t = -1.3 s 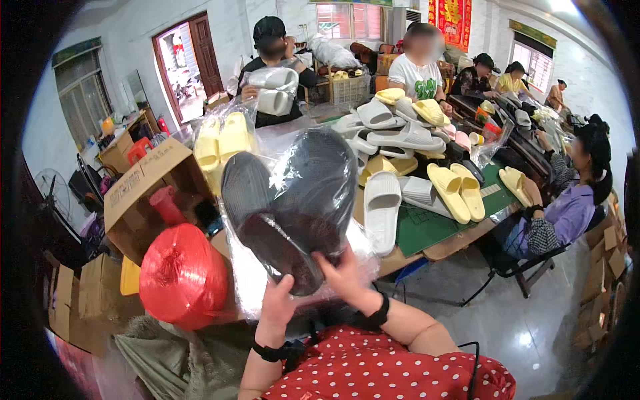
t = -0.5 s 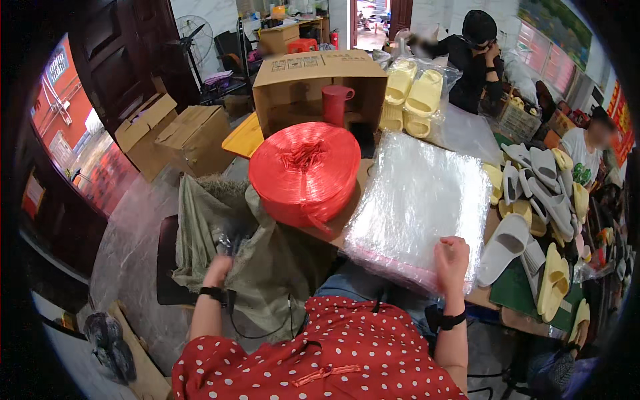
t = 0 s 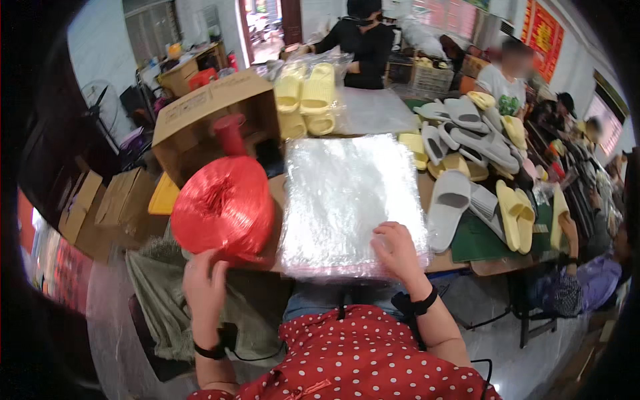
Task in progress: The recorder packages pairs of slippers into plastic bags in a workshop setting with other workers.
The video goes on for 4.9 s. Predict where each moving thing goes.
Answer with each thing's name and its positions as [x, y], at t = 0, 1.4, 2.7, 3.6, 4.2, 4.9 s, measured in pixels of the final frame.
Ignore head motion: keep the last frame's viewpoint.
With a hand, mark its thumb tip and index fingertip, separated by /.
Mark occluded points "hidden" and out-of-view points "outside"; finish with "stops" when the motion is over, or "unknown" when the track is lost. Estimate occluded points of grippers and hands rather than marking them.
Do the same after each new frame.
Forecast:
pair of light grey slippers: [460, 208] [468, 167] [345, 209] [396, 203] [361, 216] [464, 238]
left hand: [224, 265]/[214, 253] [352, 259]/[346, 227] [346, 257]/[346, 234] [357, 254]/[348, 224] [346, 257]/[344, 234] [357, 262]/[358, 230]
right hand: [375, 243]/[379, 233] [480, 173]/[478, 173] [343, 210]/[348, 194] [411, 212]/[416, 210] [366, 221]/[373, 218] [474, 245]/[470, 238]

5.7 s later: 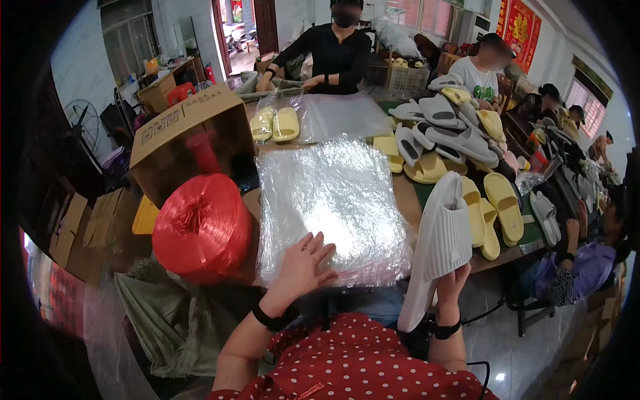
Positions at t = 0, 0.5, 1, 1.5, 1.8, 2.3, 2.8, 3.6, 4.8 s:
pair of light grey slippers: [438, 245] [367, 275] [386, 256] [342, 195] [337, 196] [338, 203] [338, 203] [340, 219] [342, 202]
left hand: [333, 269]/[332, 247] [326, 216]/[329, 210] [352, 252]/[365, 232] [345, 267]/[366, 250] [312, 262]/[300, 224] [289, 258]/[283, 230] [280, 268]/[289, 246] [283, 259]/[290, 261] [321, 257]/[322, 236]
right hand: [446, 253]/[447, 242] [387, 285]/[384, 270] [386, 262]/[392, 256] [340, 199]/[342, 192] [333, 235]/[341, 213] [401, 227]/[414, 217] [407, 248]/[396, 240] [404, 237]/[403, 243] [326, 260]/[327, 236]

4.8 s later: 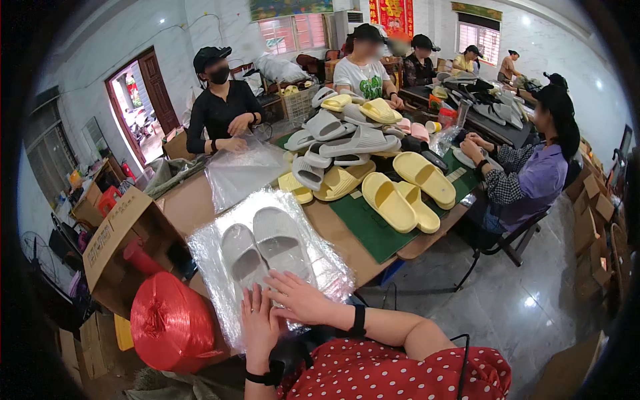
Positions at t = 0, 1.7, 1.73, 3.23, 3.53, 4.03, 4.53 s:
pair of light grey slippers: [265, 255] [265, 239] [267, 238] hidden hidden hidden hidden
clear plastic bag: [268, 258] [264, 228] [265, 228] hidden hidden hidden hidden
pair of yellow slippers: [388, 201] [388, 201] [388, 201] [388, 201] [388, 201] [388, 201] [384, 181]
left hand: [274, 309]/[266, 290] [276, 310]/[266, 293] [279, 309]/[269, 292] [196, 376]/[204, 377] [183, 381]/[184, 388] [274, 329]/[260, 303] [285, 312]/[266, 289]
right hand: [277, 310]/[267, 291] [299, 280]/[312, 252] [299, 280]/[313, 252] [305, 281]/[302, 271] [300, 284]/[299, 273] [363, 219]/[373, 204] [396, 198]/[403, 199]

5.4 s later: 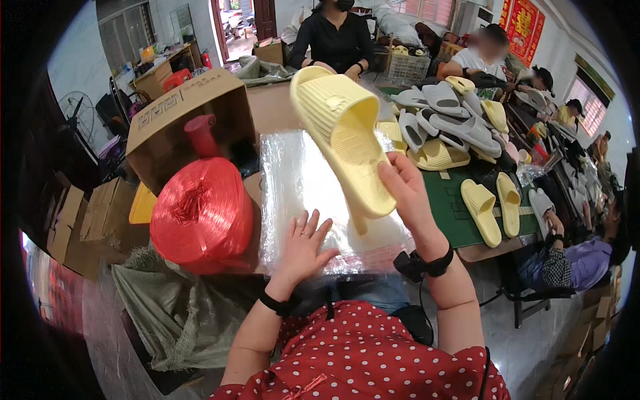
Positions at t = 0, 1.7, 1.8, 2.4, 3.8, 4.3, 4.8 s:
pair of yellow slippers: [342, 140] [403, 202] [409, 208] [438, 238] [358, 230] [331, 178] [333, 185]
clear plastic bag: [320, 205] [320, 205] [320, 205] [335, 198] [329, 199] [335, 195] [337, 201]
left hand: [336, 250]/[327, 221] [337, 249]/[324, 218] [337, 247]/[322, 217] [331, 240]/[330, 221] [349, 243]/[361, 233] [329, 249]/[336, 243] [308, 252]/[316, 222]
right hand: [378, 166]/[371, 164] [409, 206]/[415, 207] [414, 212]/[421, 212] [439, 245]/[444, 227] [362, 230]/[367, 224] [329, 172]/[338, 165] [342, 230]/[350, 204]

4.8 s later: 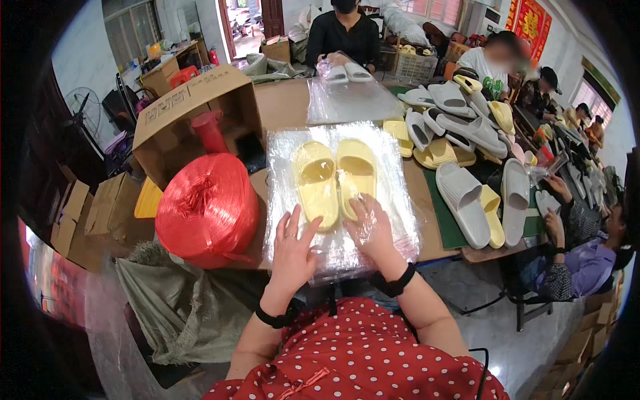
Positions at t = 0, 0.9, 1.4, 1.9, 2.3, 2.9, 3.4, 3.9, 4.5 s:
pair of yellow slippers: [335, 182] [331, 190] [331, 190] [331, 190] [340, 196] [338, 192] [337, 188] [343, 178] [350, 187]
clear plastic bag: [340, 198] [336, 204] [334, 203] [335, 196] [336, 193] [341, 192] [337, 191] [342, 178] [351, 181]
left hand: [311, 249]/[319, 219] [258, 241]/[255, 221] [260, 256]/[266, 238] [284, 262]/[281, 248] [285, 220]/[293, 232] [293, 216]/[289, 230] [320, 214]/[301, 211] [321, 215]/[319, 206] [321, 234]/[328, 214]
right hand: [345, 227]/[353, 201] [414, 221]/[415, 205] [397, 244]/[389, 239] [402, 219]/[398, 222] [406, 205]/[403, 207] [343, 224]/[341, 203] [347, 222]/[350, 198] [360, 216]/[391, 181] [361, 218]/[368, 201]

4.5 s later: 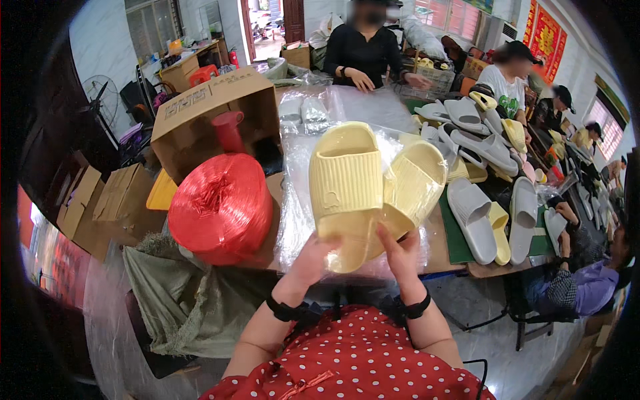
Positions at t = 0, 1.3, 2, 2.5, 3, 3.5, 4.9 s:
pair of yellow slippers: [372, 195] [200, 274] hidden hidden hidden hidden hidden
clear plastic bag: [372, 190] [200, 275] hidden hidden hidden hidden hidden
grey slipper: [471, 220] [471, 220] [471, 220] [466, 214] [441, 161] [446, 216] [538, 179]
grey slipper: [523, 219] [523, 219] [523, 219] [523, 219] [523, 219] [523, 219] [565, 183]
left hand: [338, 238]/[346, 219] [214, 280]/[218, 280] [206, 264]/[198, 266] [355, 258]/[357, 223] [354, 263]/[354, 231] stops
right hand: [378, 227]/[386, 211] [384, 231]/[385, 228] [410, 231]/[415, 225] [479, 214]/[488, 205] [470, 164]/[473, 154] [487, 207]/[498, 206] [551, 181]/[566, 185]

